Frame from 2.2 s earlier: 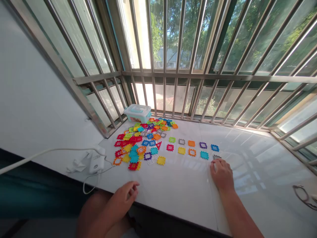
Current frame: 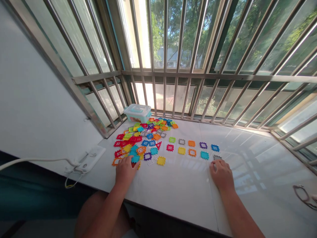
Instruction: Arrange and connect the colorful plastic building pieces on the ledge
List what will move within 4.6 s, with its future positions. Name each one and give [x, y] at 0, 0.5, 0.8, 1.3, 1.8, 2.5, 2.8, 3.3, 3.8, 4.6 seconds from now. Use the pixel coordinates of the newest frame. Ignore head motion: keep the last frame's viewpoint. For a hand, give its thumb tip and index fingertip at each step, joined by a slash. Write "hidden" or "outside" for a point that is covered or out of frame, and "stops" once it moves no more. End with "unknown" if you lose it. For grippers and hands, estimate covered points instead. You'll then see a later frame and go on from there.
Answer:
solid teal square piece: [135, 159] [155, 165] [177, 176] [176, 176] [187, 167] [205, 155] stops
left hand: [138, 161]/[133, 157] [158, 169]/[154, 166] [181, 183]/[176, 176] [148, 191]/[143, 195] [146, 190]/[144, 198] stops
right hand: [213, 164]/[213, 164] [214, 164]/[213, 163] [214, 164]/[213, 164] [184, 178]/[184, 171] [189, 172]/[187, 162] [206, 158]/[205, 148] [206, 158]/[203, 152] [208, 158]/[205, 156] [180, 163]/[177, 161] [161, 167]/[161, 158]

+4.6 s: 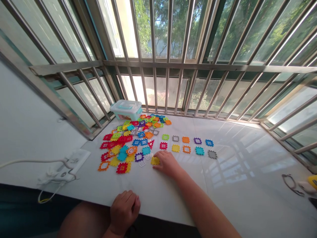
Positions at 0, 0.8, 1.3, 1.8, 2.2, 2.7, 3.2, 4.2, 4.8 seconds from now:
solid yellow square piece: [155, 161] [178, 146] [176, 148] stops
solid teal square piece: [146, 151] [146, 151] [146, 151] [146, 151] [146, 151] [146, 151] [146, 151] [149, 145] [163, 149]
purple square frame piece: [139, 157] [139, 157] [139, 157] [139, 157] [139, 157] [139, 157] [139, 157] [146, 148] [153, 149]
left hand: [136, 196]/[135, 205] [153, 183]/[146, 193] [166, 150]/[165, 156] [169, 155]/[170, 149] [170, 155]/[171, 150] [169, 154]/[171, 151] [169, 154]/[170, 151] [153, 146]/[148, 141] [166, 151]/[164, 145]
right hand: [154, 168]/[154, 158] [178, 150]/[177, 143] [176, 151]/[176, 142] [174, 151]/[175, 142] [174, 151]/[174, 143] [174, 151]/[174, 145] [174, 151]/[174, 144] [174, 149]/[174, 145] [167, 155]/[166, 147]

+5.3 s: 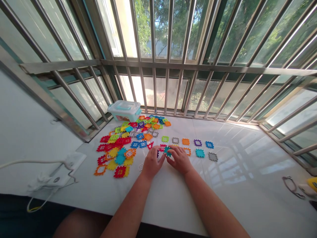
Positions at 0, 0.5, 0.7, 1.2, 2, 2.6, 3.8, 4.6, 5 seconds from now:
solid teal square piece: [168, 151] [198, 148] [204, 151] [200, 153] stops
purple square frame piece: [158, 153] hidden hidden hidden [141, 153] [140, 152] [168, 147] [165, 147] [163, 144]
left hand: [164, 154]/[162, 148] [149, 150]/[148, 148] [149, 149]/[149, 147] [151, 150]/[150, 149] [145, 153]/[140, 149] [144, 148]/[144, 147] [166, 148]/[166, 146] [161, 146]/[161, 144] [158, 144]/[159, 143]
right hand: [168, 156]/[167, 153] [197, 151]/[198, 143] [205, 155]/[204, 146] [202, 156]/[198, 148] [202, 157]/[197, 147] [201, 153]/[198, 146] [165, 154]/[166, 158] [165, 152]/[165, 144] [162, 149]/[161, 139]

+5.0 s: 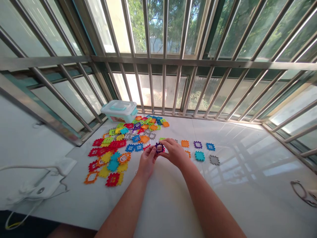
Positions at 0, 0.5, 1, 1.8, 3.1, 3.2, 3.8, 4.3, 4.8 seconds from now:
purple square frame piece: [159, 148] [185, 135] [199, 142] stops
right hand: [159, 154]/[157, 142] [186, 141]/[186, 134] [200, 147]/[197, 141] [198, 147]/[197, 142] [198, 147]/[197, 141] [198, 147]/[197, 141] [198, 147]/[197, 141] [197, 148]/[196, 141] [194, 146]/[195, 139]

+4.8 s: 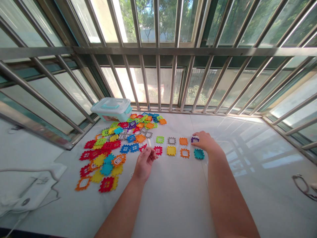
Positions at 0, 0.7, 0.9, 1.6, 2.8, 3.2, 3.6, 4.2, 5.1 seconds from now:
left hand: [150, 150]/[154, 152] [150, 150]/[154, 153] [150, 150]/[154, 153] [149, 150]/[153, 153] [149, 150]/[153, 153] [135, 150]/[135, 147] [134, 152]/[133, 148] [129, 151]/[127, 148] [129, 151]/[131, 151]
right hand: [193, 143]/[193, 136] [192, 144]/[192, 138] [193, 144]/[193, 138] [209, 141]/[210, 137] unknown

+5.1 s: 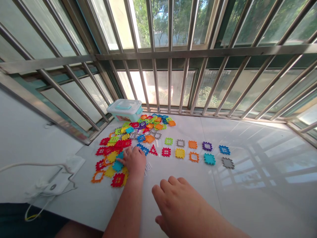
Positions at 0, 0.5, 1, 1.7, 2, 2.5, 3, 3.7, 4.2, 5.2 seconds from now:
blue square window piece: [144, 150] [143, 149] [144, 151] [144, 149] [144, 140] [157, 151] [159, 153] [161, 150] [163, 148] [177, 144]
blue square window piece: [140, 147] [140, 147] [140, 147] [141, 148] [142, 141] [154, 153] [157, 157] [140, 145] [145, 151] hidden
left hand: [139, 150]/[141, 150] [143, 150]/[137, 147] [146, 154]/[142, 146] [147, 151]/[138, 144] [144, 146]/[139, 140] [150, 151]/[159, 148] [155, 149]/[158, 148] [139, 144]/[137, 142] [146, 146]/[147, 143] [153, 148]/[158, 150]
right hand: [156, 220]/[159, 200] [156, 221]/[158, 201] [155, 221]/[157, 200] [153, 222]/[156, 202] [157, 203]/[160, 189] [162, 158]/[160, 143] [153, 164]/[159, 156] [162, 155]/[160, 153] [163, 152]/[162, 143] [177, 151]/[174, 141]

